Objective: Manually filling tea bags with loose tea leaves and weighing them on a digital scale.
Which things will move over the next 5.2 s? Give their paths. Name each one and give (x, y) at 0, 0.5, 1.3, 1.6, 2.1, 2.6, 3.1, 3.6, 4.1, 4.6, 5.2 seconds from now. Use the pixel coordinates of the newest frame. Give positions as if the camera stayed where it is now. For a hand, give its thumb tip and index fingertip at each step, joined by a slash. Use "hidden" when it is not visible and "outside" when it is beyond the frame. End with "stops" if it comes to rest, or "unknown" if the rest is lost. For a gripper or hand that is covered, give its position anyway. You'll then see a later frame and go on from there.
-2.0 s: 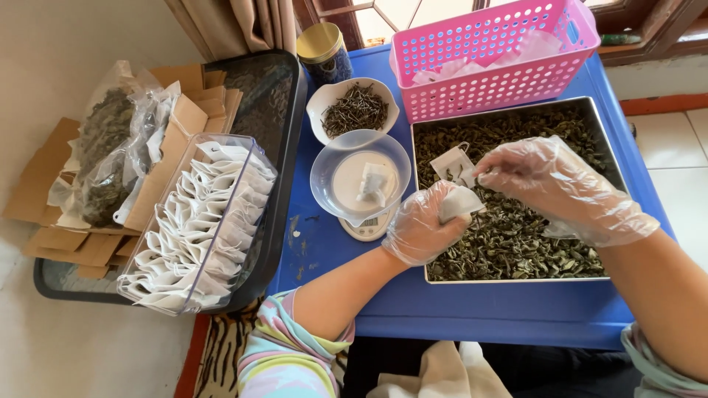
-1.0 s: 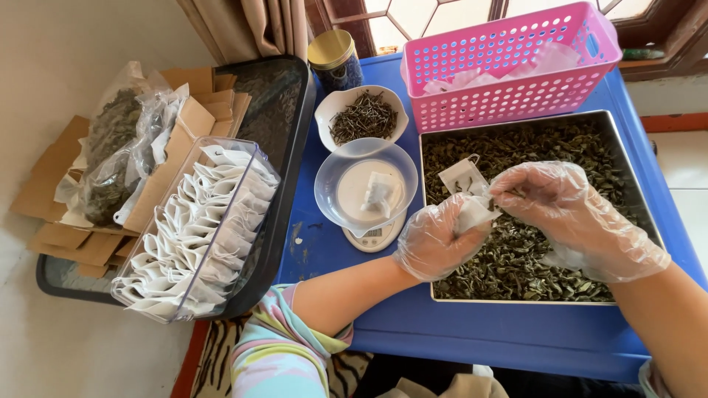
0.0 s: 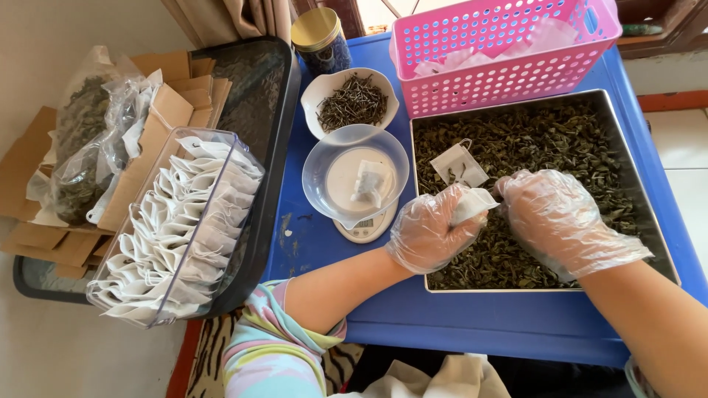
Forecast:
left hand: (480, 220)/(467, 188) (480, 217)/(473, 192) (480, 215)/(475, 196) (479, 215)/(474, 195) (477, 218)/(469, 204) (476, 213)/(468, 193) (473, 219)/(467, 199) (477, 219)/(468, 203) stops
right hand: (526, 204)/(513, 203) (505, 211)/(491, 171) (496, 191)/(481, 187) (488, 203)/(479, 196) (484, 207)/(471, 203) (485, 239)/(499, 218) (507, 181)/(495, 174) (501, 197)/(494, 179) (490, 202)/(490, 195) (503, 192)/(498, 186) (486, 205)/(484, 195)

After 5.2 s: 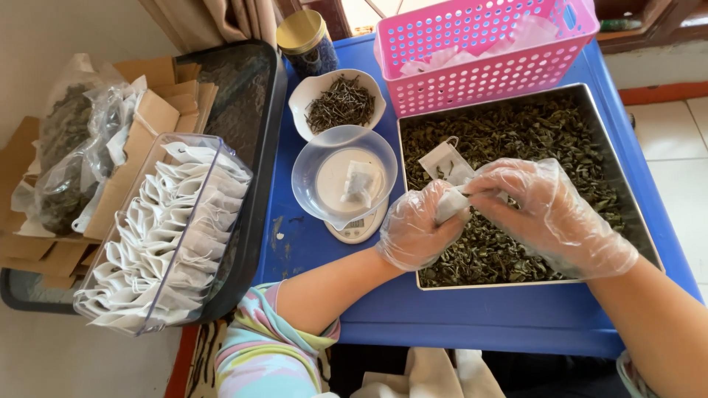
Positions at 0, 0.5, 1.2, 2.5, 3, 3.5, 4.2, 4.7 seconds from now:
white tea bag: (450, 203) (452, 207) (449, 202) (490, 169) (509, 170) (388, 152) (335, 174) (335, 174)
left hand: (463, 210)/(452, 205) (462, 216)/(455, 194) (462, 215)/(456, 197) (465, 217)/(447, 191) (492, 289)/(473, 265) (491, 295)/(479, 263) (488, 299)/(483, 271) (489, 298)/(479, 274)
right hand: (471, 201)/(468, 191) (470, 203)/(469, 201) (478, 198)/(456, 193) (500, 166)/(506, 166) (518, 218)/(524, 164) (368, 159)/(367, 158) (408, 179)/(419, 172) (419, 201)/(415, 173)

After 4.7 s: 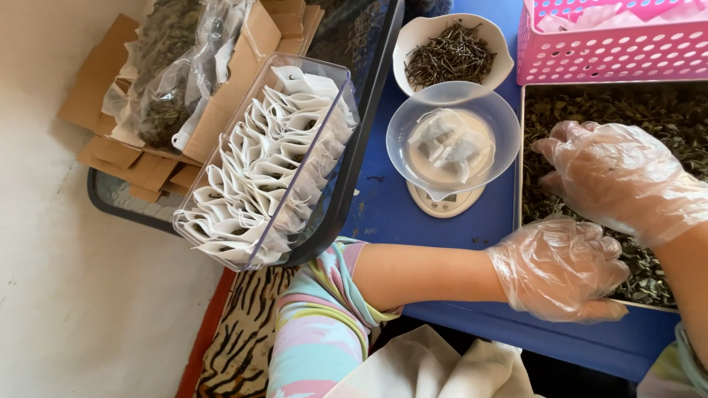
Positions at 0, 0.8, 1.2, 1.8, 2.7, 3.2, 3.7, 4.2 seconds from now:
white tea bag: hidden hidden (621, 126) (631, 158) (613, 183) (614, 188) (613, 188) (614, 195)
left hand: (622, 311)/(599, 279) (622, 310)/(597, 276) (603, 309)/(593, 300) (617, 189)/(620, 188) (595, 168)/(601, 162) (606, 171)/(623, 154) (605, 177)/(609, 167) (608, 180)/(619, 166)
right hand: (543, 182)/(542, 148) (584, 167)/(547, 148) (638, 112)/(625, 109) (702, 147)/(677, 145) (665, 164)/(663, 150) (664, 167)/(660, 162) (668, 160)/(670, 163) (655, 163)/(660, 163)

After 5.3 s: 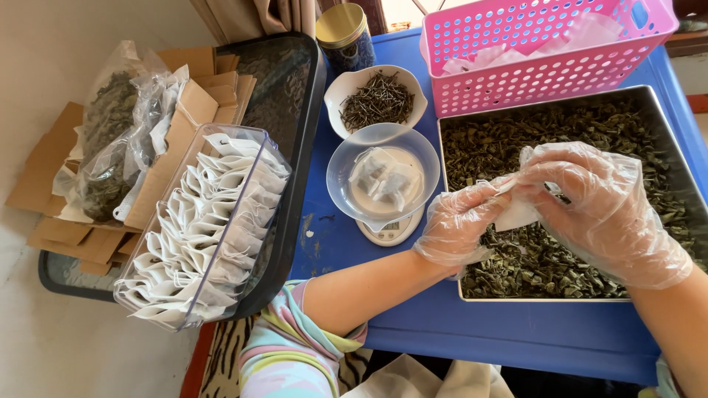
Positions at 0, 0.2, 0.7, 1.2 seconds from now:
white tea bag: (515, 207) (516, 207) (506, 211) (501, 209)
right hand: (525, 179)/(524, 177) (530, 179)/(525, 180) (518, 195)/(524, 194) (505, 233)/(490, 209)

